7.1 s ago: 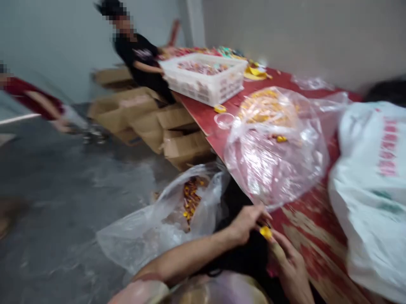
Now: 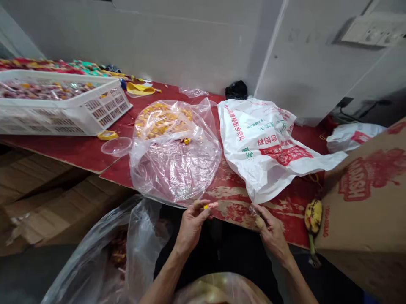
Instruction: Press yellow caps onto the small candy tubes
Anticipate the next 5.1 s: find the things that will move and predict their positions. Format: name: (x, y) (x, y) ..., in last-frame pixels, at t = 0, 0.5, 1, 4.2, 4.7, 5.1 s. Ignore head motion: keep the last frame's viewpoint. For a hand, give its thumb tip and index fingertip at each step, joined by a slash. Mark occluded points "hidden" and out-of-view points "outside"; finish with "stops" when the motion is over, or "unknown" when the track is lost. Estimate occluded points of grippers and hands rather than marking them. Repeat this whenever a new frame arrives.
yellow cap with candy: (209, 206) (222, 219) (220, 217) hidden hidden hidden
clear plastic tube: (256, 213) (246, 219) (233, 220) hidden hidden hidden
left hand: (209, 208)/(207, 202) (220, 220)/(218, 212) (218, 216)/(219, 212) (184, 143)/(184, 143) (180, 171)/(185, 171) (179, 186)/(177, 183)
right hand: (254, 214)/(249, 204) (249, 222)/(252, 209) (230, 224)/(230, 216) unknown

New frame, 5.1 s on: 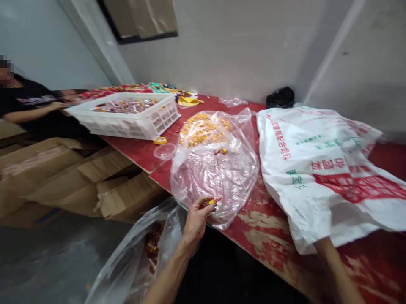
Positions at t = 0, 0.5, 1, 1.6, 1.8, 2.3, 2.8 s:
yellow cap with candy: (214, 202) (270, 253) (261, 248) (264, 257) (262, 258) (241, 282) (235, 283)
clear plastic tube: hidden (307, 265) (290, 261) (275, 262) (271, 263) (251, 285) (242, 288)
left hand: (214, 204)/(212, 199) (270, 256)/(265, 245) (261, 252)/(257, 245) (264, 258)/(264, 248) (264, 261)/(263, 252) (246, 227)/(256, 244) (235, 224)/(254, 255)

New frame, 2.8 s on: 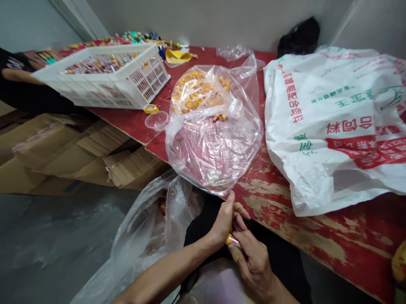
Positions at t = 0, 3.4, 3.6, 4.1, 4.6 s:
yellow cap with candy: hidden (248, 196) (264, 206) (279, 224) (277, 232)
clear plastic tube: hidden hidden (344, 210) (304, 246) (284, 236)
left hand: (232, 191)/(250, 218) (250, 198)/(244, 187) (266, 207)/(259, 196) (279, 225)/(274, 213) (277, 234)/(279, 224)
right hand: (236, 245)/(230, 236) (330, 174)/(326, 170) (361, 198)/(349, 189) (318, 225)/(290, 222) (286, 222)/(273, 224)

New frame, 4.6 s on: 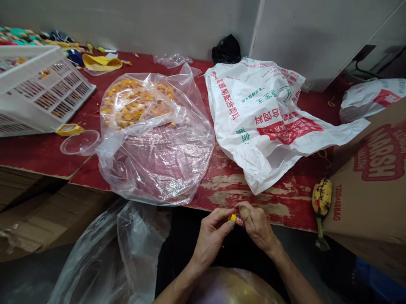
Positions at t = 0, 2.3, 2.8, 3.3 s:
left hand: (235, 220)/(237, 211) (89, 215)/(96, 212) (175, 121)/(173, 124) (178, 147)/(171, 150)

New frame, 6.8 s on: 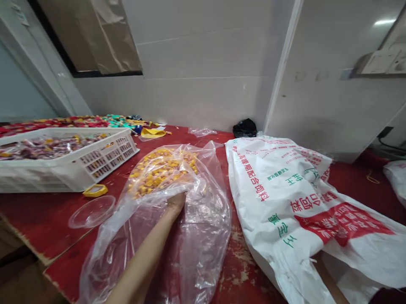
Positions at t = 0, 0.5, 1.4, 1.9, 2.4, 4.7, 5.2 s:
yellow cap with candy: hidden (177, 221) outside outside outside hidden hidden
left hand: (188, 188)/(191, 186) (181, 223)/(180, 220) outside outside outside unknown

